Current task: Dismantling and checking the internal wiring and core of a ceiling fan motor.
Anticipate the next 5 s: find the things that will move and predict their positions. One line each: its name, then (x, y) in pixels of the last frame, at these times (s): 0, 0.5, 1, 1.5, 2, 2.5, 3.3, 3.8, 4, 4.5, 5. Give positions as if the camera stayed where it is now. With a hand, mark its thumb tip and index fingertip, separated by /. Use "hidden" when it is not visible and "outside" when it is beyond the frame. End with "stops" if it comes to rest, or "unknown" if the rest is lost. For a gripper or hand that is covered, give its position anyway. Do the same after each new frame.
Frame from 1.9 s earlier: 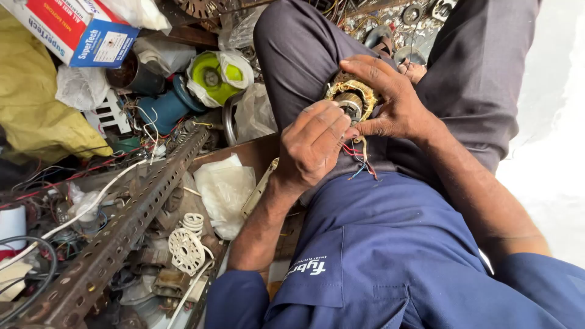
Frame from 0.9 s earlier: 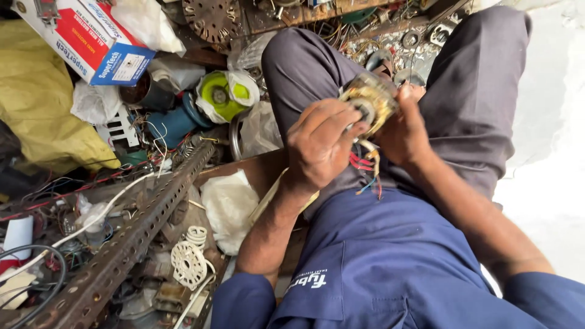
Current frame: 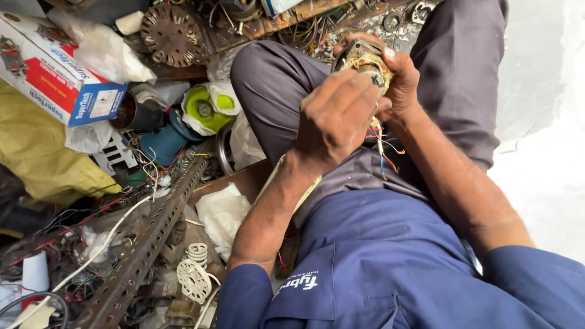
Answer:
fan motor stator with wires and cream mounting arm: (363, 66) (366, 75) (364, 81) (358, 79) (356, 86) (344, 65) (348, 88) (346, 88) (339, 83) (363, 93) (341, 98)
metal rotor with shaft: (371, 78) (364, 91) (365, 103) (365, 90) (357, 103) hidden hidden hidden hidden (210, 193) (222, 222)
left hand: (385, 103)/(377, 86) (378, 112)/(363, 90) (359, 109)/(368, 85) (362, 112)/(370, 85) (356, 111)/(353, 89) (356, 94)/(354, 89) (335, 100)/(336, 90) (339, 99)/(333, 68) (345, 117)/(342, 111) (211, 196)/(193, 172) (231, 223)/(213, 218)
right hand: (392, 51)/(351, 37) (387, 59)/(349, 42) (390, 59)/(339, 50) (379, 59)/(345, 49) (370, 65)/(340, 53) (368, 63)/(346, 50) (357, 64)/(335, 53) (357, 68)/(336, 72) (357, 69)/(328, 54) (392, 74)/(349, 52) (365, 65)/(327, 64)

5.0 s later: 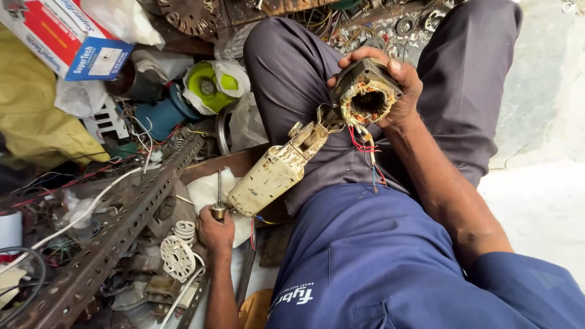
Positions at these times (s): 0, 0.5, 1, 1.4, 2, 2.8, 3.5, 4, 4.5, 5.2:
fan motor stator with wires and cream mounting arm: (367, 95) (367, 94) (369, 85) (367, 82) (369, 81) (366, 82) (371, 88) (374, 89) (375, 85) (370, 92)
blue-handled screwdriver: hidden hidden hidden hidden hidden hidden hidden (320, 101) (403, 134) (391, 127)
left hand: (228, 212)/(209, 206) (251, 172)/(240, 151) (375, 118)/(373, 108) (353, 116)/(344, 112) (356, 75)/(357, 50) (291, 69)/(288, 40) unknown
right hand: (397, 63)/(357, 58) (397, 63)/(358, 57) (396, 61)/(361, 50) (388, 55)/(360, 47) (391, 54)/(367, 48) (407, 51)/(366, 43) (402, 77)/(363, 47) (412, 81)/(362, 50) (400, 76)/(370, 46) (399, 86)/(363, 52)

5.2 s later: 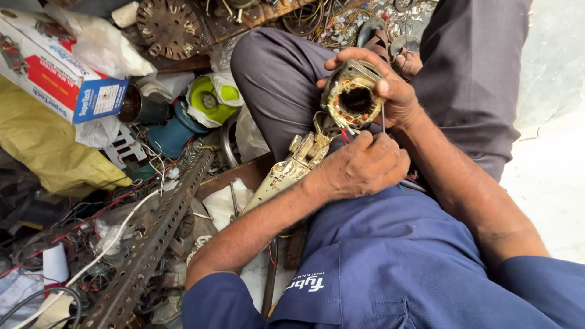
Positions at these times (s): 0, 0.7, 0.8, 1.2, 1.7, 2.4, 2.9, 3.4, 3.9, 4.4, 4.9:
fan motor stator with wires and cream mounting arm: (354, 95) (351, 97) (351, 96) (352, 97) (352, 97) (346, 103) (342, 103) (340, 106) (335, 103) (337, 101) (331, 99)
blue-handled screwdriver: (383, 128) (273, 164) (261, 164) (303, 183) (330, 173) (350, 168) (297, 157) (325, 161) (297, 155) (314, 140) (306, 136)
left hand: (395, 169)/(396, 153) (294, 159)/(292, 150) (292, 162)/(286, 150) (329, 198)/(322, 150) (364, 170)/(340, 143) (366, 147)/(354, 150) (311, 132)/(317, 131) (344, 144)/(333, 145) (318, 136)/(316, 134) (339, 128)/(326, 126) (332, 133)/(322, 129)
right hand: (381, 86)/(342, 52) (381, 83)/(338, 56) (383, 79)/(338, 54) (380, 81)/(337, 55) (374, 81)/(338, 56) (364, 79)/(333, 68) (352, 77)/(333, 68) (349, 80)/(328, 69) (345, 75)/(329, 70) (343, 74)/(328, 70) (340, 70)/(328, 69)

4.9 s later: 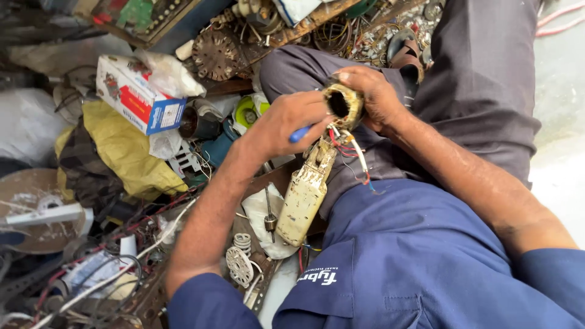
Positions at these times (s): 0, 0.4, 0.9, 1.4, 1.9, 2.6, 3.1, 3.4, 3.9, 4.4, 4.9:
fan motor stator with wires and cream mounting arm: (341, 103) (340, 103) (339, 100) (338, 100) (337, 99) (339, 93) stops
blue-handled screwdriver: (306, 130) (281, 121) (290, 119) (288, 117) (287, 112) (299, 112) (281, 92) (269, 95) (284, 109) (282, 111) (290, 104)
left hand: (329, 126)/(320, 123) (307, 114)/(300, 118) (311, 105)/(301, 110) (305, 102)/(296, 110) (308, 99)/(306, 109) (306, 95)/(303, 97) (297, 85)/(296, 85) (281, 90)/(280, 88) (298, 97)/(291, 99) (295, 100)/(287, 102) (302, 95)/(294, 98)
right hand: (346, 76)/(336, 77) (346, 74)/(333, 81) (344, 71)/(333, 79) (343, 71)/(334, 80) (342, 68)/(332, 80) (344, 63)/(335, 71) (344, 61)/(335, 72) (344, 59)/(334, 71) (344, 61)/(332, 73) stops

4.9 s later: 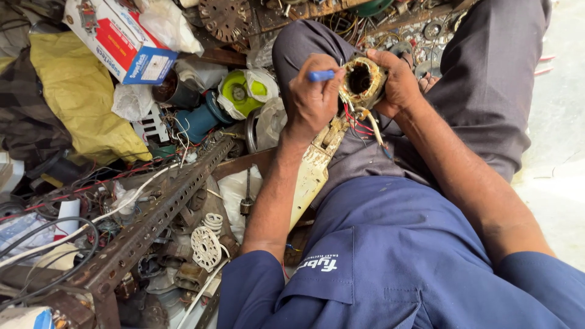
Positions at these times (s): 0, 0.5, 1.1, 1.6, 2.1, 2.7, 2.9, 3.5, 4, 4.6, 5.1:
fan motor stator with wires and cream mounting arm: (362, 80) (364, 81) (372, 82) (376, 80) (375, 73) (369, 76) (368, 74) (368, 75) (371, 74) (367, 78) (367, 76)
blue-handled screwdriver: (327, 74) (342, 82) (342, 75) (334, 69) (348, 85) (345, 110) (354, 113) (358, 115) (365, 113) (362, 127) (357, 123)
left hand: (342, 68)/(334, 68) (351, 75)/(342, 77) (355, 74)/(346, 71) (352, 69)/(345, 68) (361, 78)/(347, 83) (358, 100)/(349, 95) (363, 100)/(357, 98) (364, 101)/(359, 97) (372, 99)/(365, 95) (369, 110)/(362, 107) (363, 105)/(357, 102)
right hand: (372, 51)/(359, 60) (372, 51)/(356, 59) (379, 54)/(361, 56) (383, 52)/(363, 57) (385, 52)/(359, 54) (389, 52)/(358, 53) (388, 51)/(357, 51) (388, 51)/(357, 52) (391, 53)/(362, 52) (387, 56)/(357, 55) (385, 54)/(357, 53)

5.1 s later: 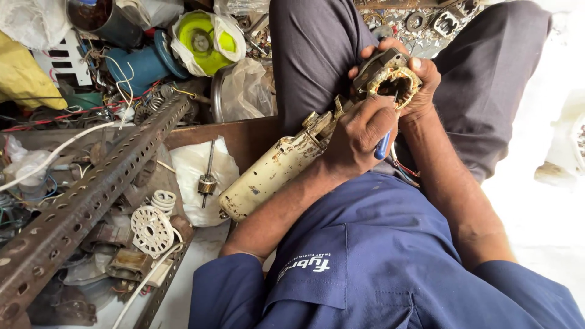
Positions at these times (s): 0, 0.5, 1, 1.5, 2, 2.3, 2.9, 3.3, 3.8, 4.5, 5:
fan motor stator with wires and cream mounting arm: (388, 80) (388, 75) (384, 80) (388, 72) (392, 70) (394, 80) (389, 73) (385, 66) (394, 77) (396, 85) (390, 87)
blue-handled screwdriver: (386, 137) (398, 119) (415, 142) (376, 98) (378, 97) (407, 146) (428, 123) (447, 115) (413, 24) (425, 64) (452, 69)
left hand: (396, 118)/(394, 114) (400, 104)/(395, 101) (410, 128)/(419, 114) (391, 85)/(381, 84) (393, 86)/(385, 86) (412, 120)/(411, 115) (418, 103)/(425, 93) (427, 93)/(436, 88) (423, 48)/(419, 33) (438, 68)/(431, 57) (437, 68)/(451, 58)
right hand: (418, 61)/(384, 49) (417, 62)/(383, 49) (414, 60)/(382, 50) (413, 54)/(381, 46) (415, 52)/(388, 49) (426, 64)/(394, 50) (422, 58)/(393, 48) (414, 59)/(389, 50) (413, 47)/(380, 38) (413, 38)/(393, 43) (398, 53)/(382, 50)

